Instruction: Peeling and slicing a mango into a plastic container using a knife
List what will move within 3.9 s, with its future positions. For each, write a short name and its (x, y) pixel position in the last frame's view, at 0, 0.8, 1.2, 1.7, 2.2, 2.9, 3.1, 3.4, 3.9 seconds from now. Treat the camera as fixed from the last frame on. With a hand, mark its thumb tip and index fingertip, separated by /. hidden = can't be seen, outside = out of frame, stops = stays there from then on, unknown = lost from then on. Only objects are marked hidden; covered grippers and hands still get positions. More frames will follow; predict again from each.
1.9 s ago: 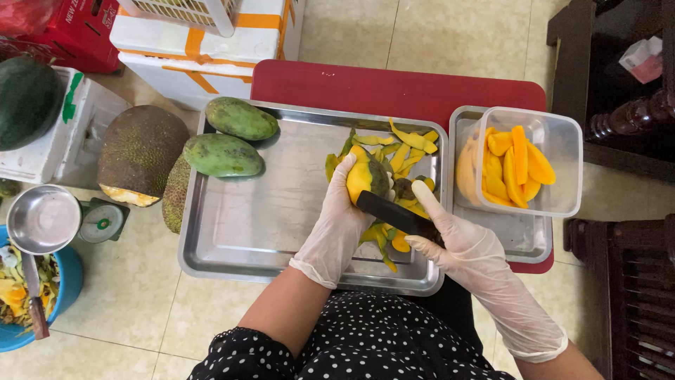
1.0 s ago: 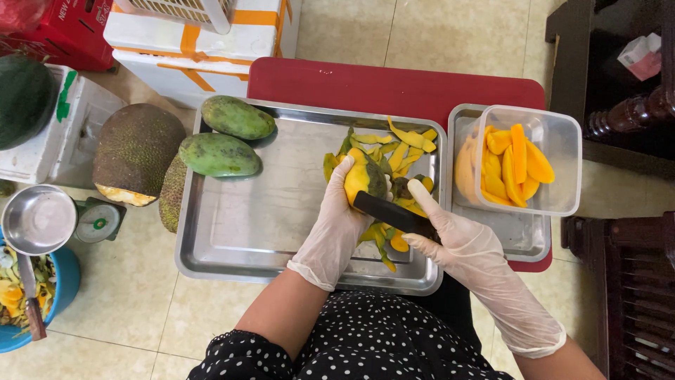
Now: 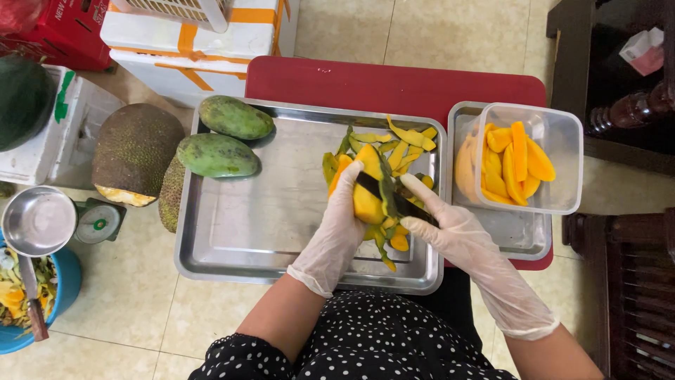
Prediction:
mango with yellow flesh: (371, 187) (372, 194) (379, 207) (378, 213) (368, 221) (349, 190) (353, 191) (355, 193) (368, 198)
black-bladed knife: (406, 206) (413, 202) (412, 190) (407, 182) (415, 185) (412, 243) (399, 237) (397, 236) (392, 221)
left hand: (357, 153)/(363, 160) (364, 157)/(379, 166) (376, 171)/(394, 185) (381, 182)/(401, 193) (373, 193)/(396, 201) (334, 170)/(361, 175) (337, 171)/(364, 180) (341, 172)/(368, 181) (354, 172)/(371, 179)
right hand: (400, 217)/(404, 174) (404, 211)/(409, 167) (401, 200)/(407, 159) (407, 194)/(405, 160) (417, 196)/(417, 165) (405, 264)/(410, 201) (400, 263)/(404, 204) (400, 259)/(402, 201) (390, 239)/(393, 180)

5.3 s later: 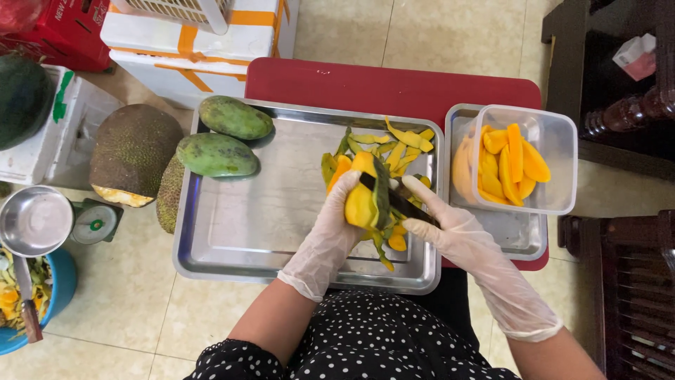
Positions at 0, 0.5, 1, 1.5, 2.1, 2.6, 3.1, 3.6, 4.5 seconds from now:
mango with yellow flesh: (367, 193) (368, 199) (370, 208) (370, 213) (368, 235) (370, 236) (367, 208) (370, 198) (369, 198)
black-bladed knife: (407, 208) (409, 201) (403, 192) (404, 193) (391, 195) (407, 197) (445, 214) (416, 249) (420, 243)
left hand: (361, 165)/(360, 164) (371, 173)/(367, 169) (368, 180)/(374, 172) (371, 195)/(390, 189) (366, 219)/(400, 212) (367, 220)/(410, 226) (360, 182)/(380, 182) (354, 172)/(359, 177) (359, 165)/(371, 170)
right hand: (401, 219)/(406, 175) (404, 210)/(408, 171) (385, 196)/(391, 160) (396, 203)/(398, 160) (404, 219)/(391, 175) (409, 201)/(397, 169) (448, 231)/(451, 190) (421, 267)/(425, 212) (420, 264)/(426, 209)

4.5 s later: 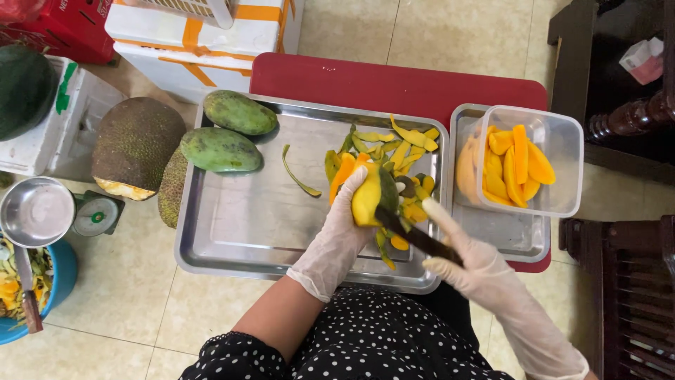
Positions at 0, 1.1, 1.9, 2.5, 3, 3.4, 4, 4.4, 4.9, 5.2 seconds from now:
mango with yellow flesh: (373, 195) (366, 184) (368, 190) (379, 196) (382, 190) (388, 190) (390, 216) (370, 201) (365, 183) (366, 184)
black-bladed knife: (424, 242) (413, 225) (411, 209) (414, 196) (413, 180) (414, 171) (413, 167) (430, 233) (412, 231) (409, 226)
left hand: (364, 162)/(377, 167) (356, 145)/(368, 152) (369, 158)/(370, 156) (381, 164)/(382, 164) (385, 165)/(379, 153) (398, 168)/(394, 159) (395, 192)/(402, 184) (361, 169)/(395, 181) (357, 158)/(374, 169) (360, 162)/(375, 171)
right hand: (424, 264)/(431, 208) (408, 239)/(416, 184) (408, 223)/(414, 177) (410, 200)/(417, 167) (406, 192)/(413, 148) (407, 181)/(414, 140) (422, 178)/(413, 152) (424, 239)/(416, 216) (414, 251)/(419, 198) (412, 246)/(416, 192)

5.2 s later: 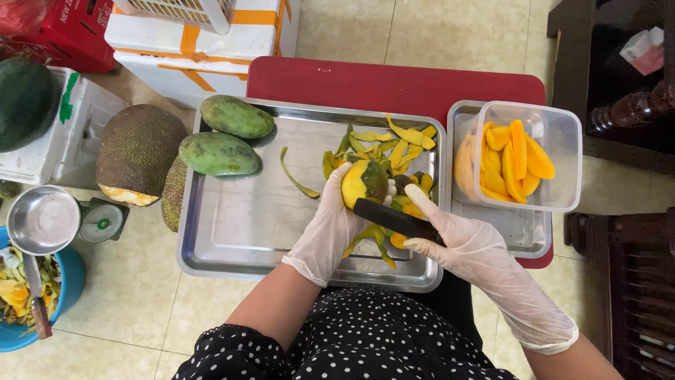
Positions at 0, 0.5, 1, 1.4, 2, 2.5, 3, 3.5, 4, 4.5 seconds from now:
mango with yellow flesh: (365, 185) (373, 175) (375, 168) (376, 164) (381, 174) (383, 177) (384, 185) (366, 170) (378, 176) (368, 168)
black-bladed knife: (407, 225) (406, 203) (403, 182) (408, 175) (406, 163) (409, 163) (407, 161) (422, 202) (409, 180) (420, 207)
left hand: (358, 162)/(373, 171) (364, 150)/(381, 160) (370, 143)/(376, 149) (371, 141)/(368, 144) (375, 142)/(368, 131) (380, 149)/(384, 145) (377, 158)/(392, 160) (359, 142)/(361, 150) (369, 151)/(365, 149) (352, 148)/(356, 138)
right hand: (410, 245)/(414, 191) (407, 223)/(412, 166) (399, 196)/(402, 152) (400, 187)/(409, 142) (400, 167)/(403, 139) (408, 169)/(408, 144) (410, 167)/(407, 142) (413, 215)/(419, 171) (408, 187)/(414, 155) (418, 225)/(428, 177)

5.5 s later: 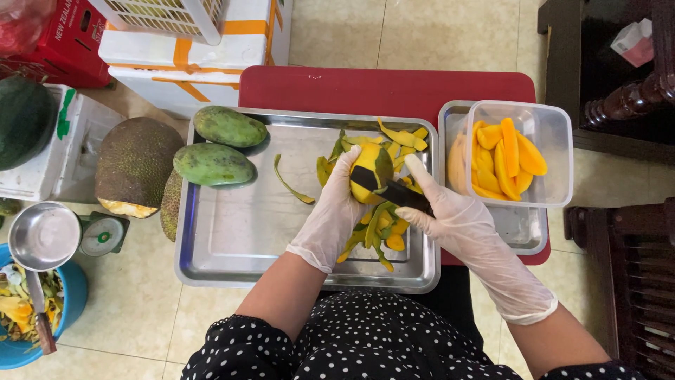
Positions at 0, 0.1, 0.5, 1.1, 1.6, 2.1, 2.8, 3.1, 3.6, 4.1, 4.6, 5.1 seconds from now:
mango with yellow flesh: (370, 173) (372, 173) (363, 168) (360, 170) (356, 174) (353, 184) (351, 197) (352, 198) (352, 204) (359, 205) (351, 169) (357, 170)
black-bladed knife: (403, 195) (402, 190) (402, 186) (404, 186) (402, 185) (403, 187) (414, 201) (412, 199) (412, 201) (408, 184) (400, 221) (398, 213)
left hand: (362, 141)/(372, 150) (365, 142)/(374, 151) (359, 139)/(367, 147) (351, 136)/(364, 144) (349, 142)/(364, 142) (344, 153)/(376, 155) (352, 186)/(385, 163) (346, 184)/(385, 165) (348, 192)/(393, 161) (352, 190)/(392, 171) (333, 142)/(367, 141) (336, 146)/(368, 147)
right hand: (403, 208)/(411, 152) (401, 204)/(409, 152) (399, 199)/(408, 154) (400, 197)/(406, 160) (399, 195)/(405, 155) (399, 202)/(399, 162) (411, 213)/(408, 168) (402, 211)/(400, 166) (404, 218)/(399, 172) (413, 199)/(407, 165) (400, 242)/(407, 184) (398, 231)/(407, 175)

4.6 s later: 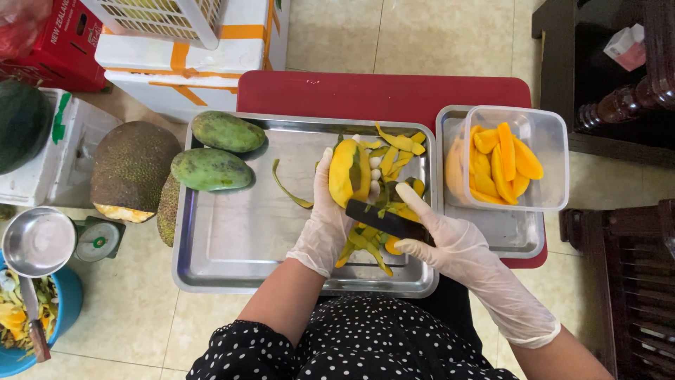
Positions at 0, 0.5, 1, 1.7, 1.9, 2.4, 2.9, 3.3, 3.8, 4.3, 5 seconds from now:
mango with yellow flesh: (349, 174) (355, 175) (356, 179) (356, 181) (356, 183) (366, 195) (350, 172) (334, 177) (342, 182) (340, 186) (345, 187)
black-bladed knife: (399, 226) (396, 218) (385, 202) (394, 201) (398, 197) (403, 175) (402, 215) (409, 208) (401, 215) (413, 214) (401, 217)
left hand: (331, 147)/(364, 146) (334, 152)/(366, 152) (340, 148)/(374, 152) (340, 152)/(369, 160) (348, 150)/(370, 159) (353, 164)/(380, 171) (338, 149)/(327, 131) (310, 154)/(339, 154) (324, 151)/(349, 156) (322, 158)/(356, 157) (328, 164)/(361, 148)
right hand: (399, 247)/(405, 189) (396, 236)/(405, 180) (389, 222)/(397, 161) (386, 214)/(397, 161) (393, 213)/(406, 161) (405, 189)/(407, 152) (408, 226)/(390, 207) (411, 220)/(417, 186) (408, 228)/(394, 202) (416, 229)/(412, 187) (395, 233)/(402, 182)

